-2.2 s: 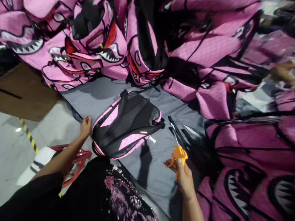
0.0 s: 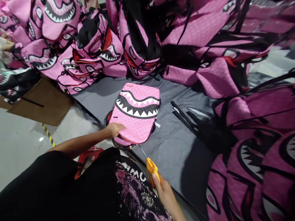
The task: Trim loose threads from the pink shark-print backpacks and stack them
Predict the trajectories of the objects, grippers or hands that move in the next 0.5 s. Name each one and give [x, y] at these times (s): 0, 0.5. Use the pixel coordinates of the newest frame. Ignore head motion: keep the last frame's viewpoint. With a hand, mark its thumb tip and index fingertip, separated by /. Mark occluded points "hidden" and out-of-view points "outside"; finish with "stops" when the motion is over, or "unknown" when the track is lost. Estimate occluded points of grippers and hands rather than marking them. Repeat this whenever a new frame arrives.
yellow air blow gun: [152, 169] [149, 139]
pink shark-print backpack: [135, 114] [141, 103]
left hand: [145, 129]/[152, 124] [163, 103]/[165, 105]
right hand: [178, 172]/[177, 183] [167, 140]/[170, 147]

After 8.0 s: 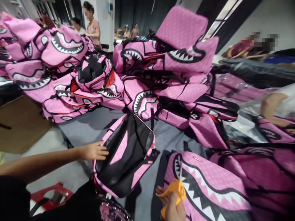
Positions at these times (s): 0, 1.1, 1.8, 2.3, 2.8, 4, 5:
yellow air blow gun: [174, 193] [136, 162] [161, 209] [163, 204] outside hidden outside
pink shark-print backpack: [125, 155] hidden [123, 161] [123, 159] [126, 152] [133, 146] [133, 144]
right hand: [197, 193]/[186, 192] [151, 154]/[155, 163] [188, 200]/[194, 217] [188, 202]/[192, 208] outside unknown

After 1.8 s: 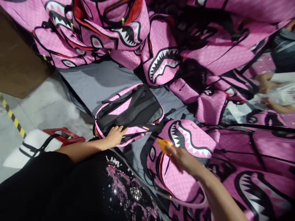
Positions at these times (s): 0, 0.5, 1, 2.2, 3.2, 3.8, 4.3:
yellow air blow gun: [165, 146] [166, 143] [129, 160] hidden [110, 147] [123, 131] [116, 138]
pink shark-print backpack: [130, 114] [129, 113] [132, 108] [139, 103] [141, 101] [145, 94] [139, 89]
left hand: [148, 135]/[152, 127] [150, 137]/[154, 128] [130, 108]/[131, 111] [137, 104]/[144, 115] [138, 116]/[138, 117] [148, 127]/[161, 120] unknown
right hand: [191, 143]/[189, 153] [190, 144]/[188, 148] [153, 167]/[156, 167] unknown

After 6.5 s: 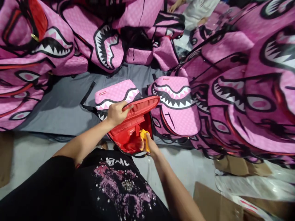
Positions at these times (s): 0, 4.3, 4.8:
pink shark-print backpack: [124, 115] [204, 99] [204, 99]
pink shark-print backpack: [97, 38] [100, 42] [141, 91]
left hand: [157, 105]/[151, 110] [126, 56]/[127, 57] [153, 77]/[146, 84]

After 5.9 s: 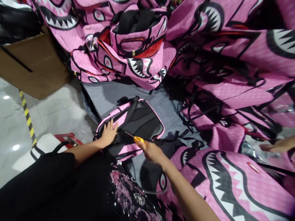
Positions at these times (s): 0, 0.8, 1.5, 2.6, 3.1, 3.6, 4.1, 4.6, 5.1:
yellow air blow gun: [139, 142] [159, 122] [146, 130] [169, 142] [158, 151] [153, 146] [156, 145] [161, 157] [149, 151]
pink shark-print backpack: [130, 129] [136, 122] [134, 122] [139, 121] [139, 118] [140, 117] [140, 117] [140, 118] [142, 114]
left hand: [139, 130]/[143, 122] [136, 114]/[138, 115] [144, 126]/[146, 118] [157, 131]/[159, 137] [160, 133]/[161, 135] [160, 136]/[162, 136] [162, 137]/[162, 136] [168, 147]/[170, 138] [143, 129]/[145, 124]
right hand: [171, 134]/[172, 138] [173, 123]/[172, 130] [172, 128]/[174, 139] [190, 146]/[188, 156] [181, 153]/[179, 162] [177, 148]/[176, 153] [180, 147]/[178, 151] [188, 158]/[186, 164] unknown

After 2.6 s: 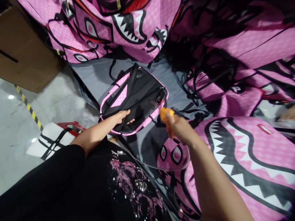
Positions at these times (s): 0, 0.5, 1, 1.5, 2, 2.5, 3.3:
yellow air blow gun: [166, 117] [155, 128] [151, 124] [154, 122] [160, 133] [148, 130] [133, 126]
pink shark-print backpack: [135, 101] [134, 98] [135, 98] [136, 97] [135, 98] [135, 93] [136, 90]
left hand: [154, 110]/[157, 116] [158, 111]/[160, 114] [159, 114]/[161, 114] [161, 115]/[161, 114] [167, 124]/[169, 115] [139, 108]/[141, 104] [137, 98]/[142, 104]
right hand: [188, 117]/[187, 128] [179, 127]/[178, 136] [176, 122]/[175, 128] [178, 121]/[178, 126] [187, 131]/[185, 137] unknown

